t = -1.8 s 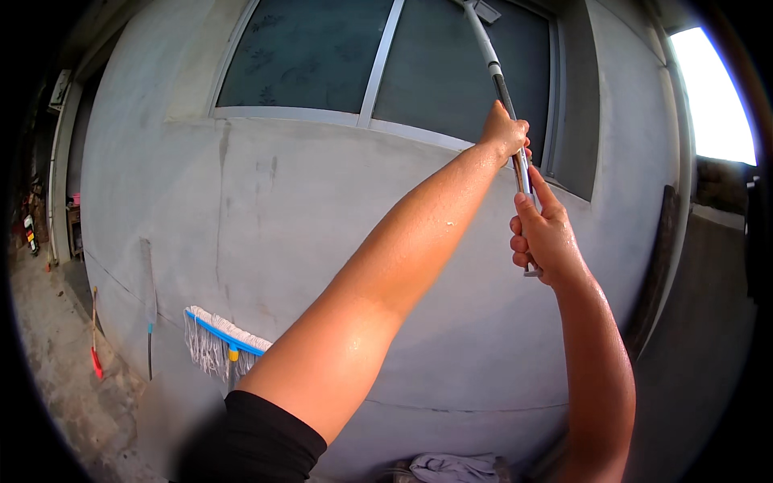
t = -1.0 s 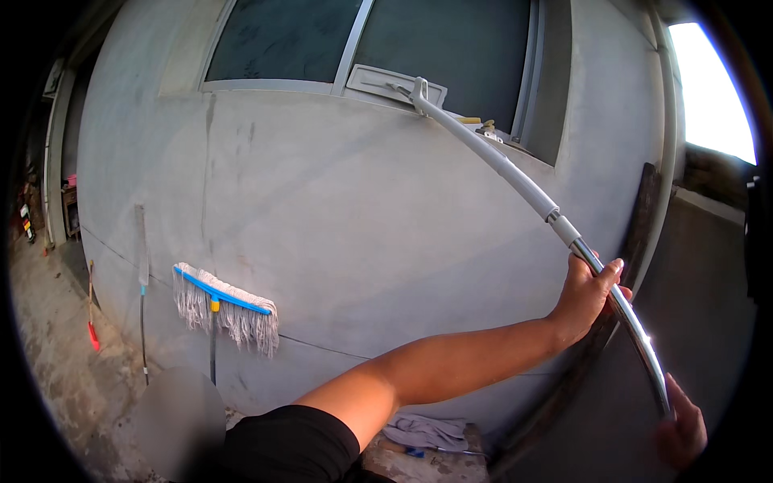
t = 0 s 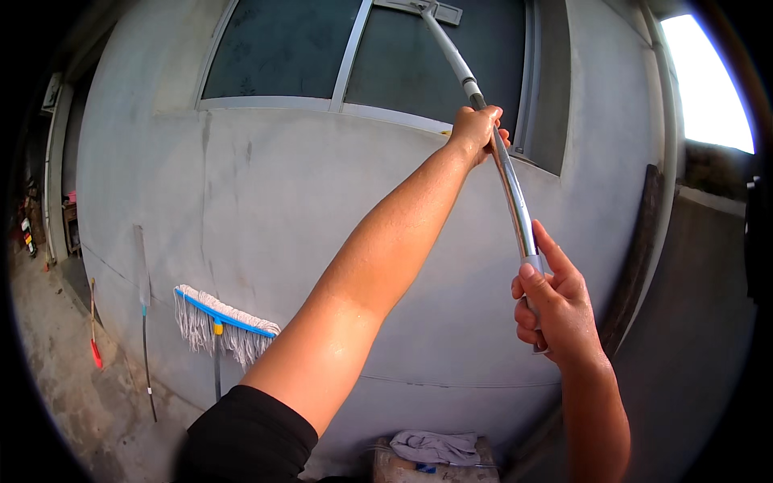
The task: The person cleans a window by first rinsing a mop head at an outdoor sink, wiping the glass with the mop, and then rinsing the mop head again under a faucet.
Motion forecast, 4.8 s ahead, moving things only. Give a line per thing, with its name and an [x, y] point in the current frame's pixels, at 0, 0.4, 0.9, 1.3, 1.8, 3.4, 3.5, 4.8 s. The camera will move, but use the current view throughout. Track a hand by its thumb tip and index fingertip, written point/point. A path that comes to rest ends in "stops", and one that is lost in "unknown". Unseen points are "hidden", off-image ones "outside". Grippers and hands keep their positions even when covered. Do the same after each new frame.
flat mop with white and silver handle: [476, 97] [457, 143] [429, 53] [495, 74] [526, 160] [506, 129] [502, 131] [507, 222]
left hand: [497, 109]/[494, 120] [497, 186]/[492, 188] [454, 85]/[449, 94] [511, 126]/[504, 122] [540, 245]/[527, 230] [512, 171]/[500, 159] [512, 172]/[499, 162] [515, 261]/[498, 254]
right hand: [528, 269]/[539, 234] [501, 397]/[515, 351] [441, 154]/[449, 137] [508, 183]/[493, 170] [518, 324]/[491, 318] [490, 269]/[472, 288] [484, 281]/[466, 300] [467, 412]/[434, 426]

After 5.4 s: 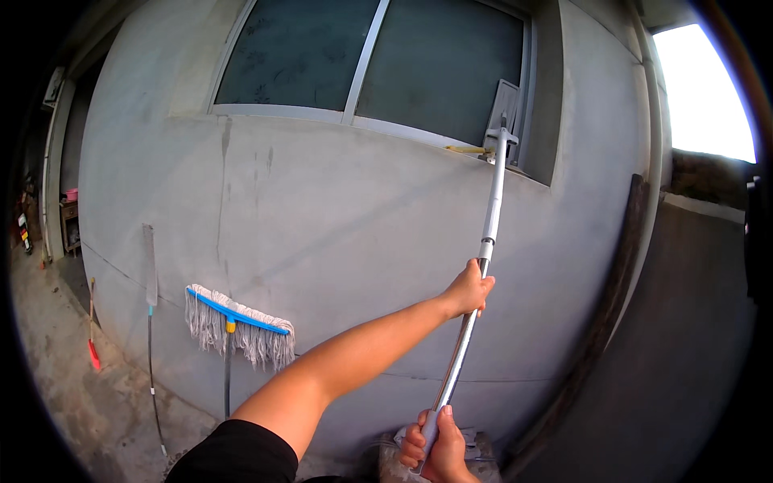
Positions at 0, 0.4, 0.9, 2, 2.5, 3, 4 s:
flat mop with white and silver handle: [488, 242] [449, 240] [378, 231] [515, 235] [515, 248] [525, 131] [533, 195]
left hand: [496, 278]/[485, 273] [460, 281]/[444, 272] [391, 271]/[378, 263] [520, 273]/[507, 266] [519, 286]/[507, 280] [538, 181]/[532, 183] [568, 213]/[544, 208]
right hand: [453, 405]/[425, 420] [430, 413]/[406, 433] [387, 407]/[368, 429] [495, 391]/[468, 408] [477, 411]/[451, 428] [526, 218]/[512, 235] [629, 352]/[632, 381]

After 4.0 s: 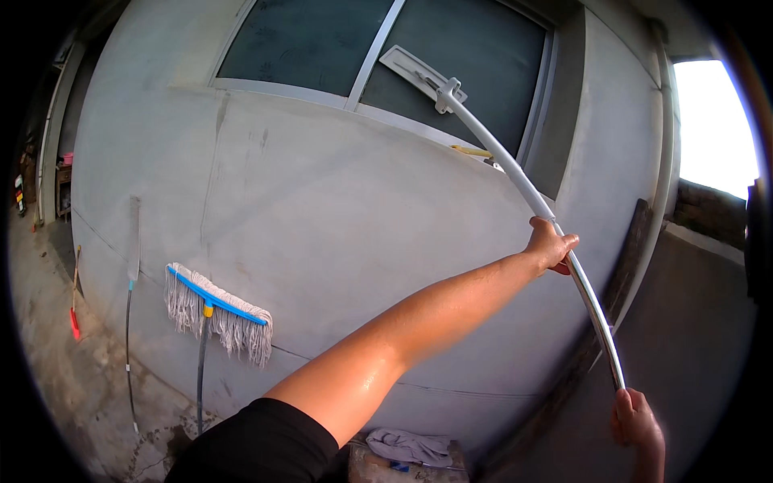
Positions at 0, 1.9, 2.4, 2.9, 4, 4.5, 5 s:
flat mop with white and silver handle: [540, 208] [608, 239] [615, 237] [598, 247] [560, 252] [477, 233] [462, 235]
left hand: [574, 232]/[549, 223] [607, 214]/[607, 225] [610, 209]/[608, 220] [604, 227]/[593, 235] [561, 226]/[541, 228] [480, 206]/[457, 203] [477, 246]/[454, 234]

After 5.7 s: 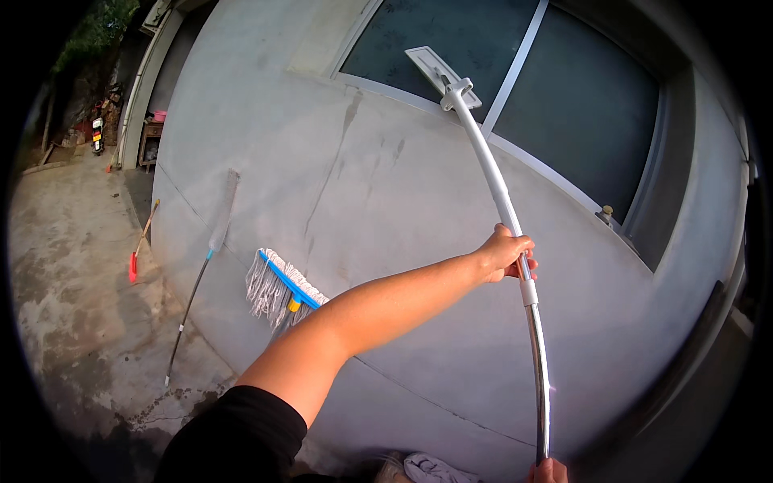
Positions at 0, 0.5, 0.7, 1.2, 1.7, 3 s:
flat mop with white and silver handle: [512, 227] [514, 161] [472, 132] [569, 187] [558, 194] [612, 353]
left hand: [532, 243]/[524, 243] [524, 153]/[525, 159] [472, 117]/[470, 120] [562, 167]/[561, 171] [560, 179]/[560, 186] [609, 406]/[607, 395]
right hand: [550, 454]/[535, 478] [669, 382]/[664, 402] [634, 307]/[640, 349] unknown

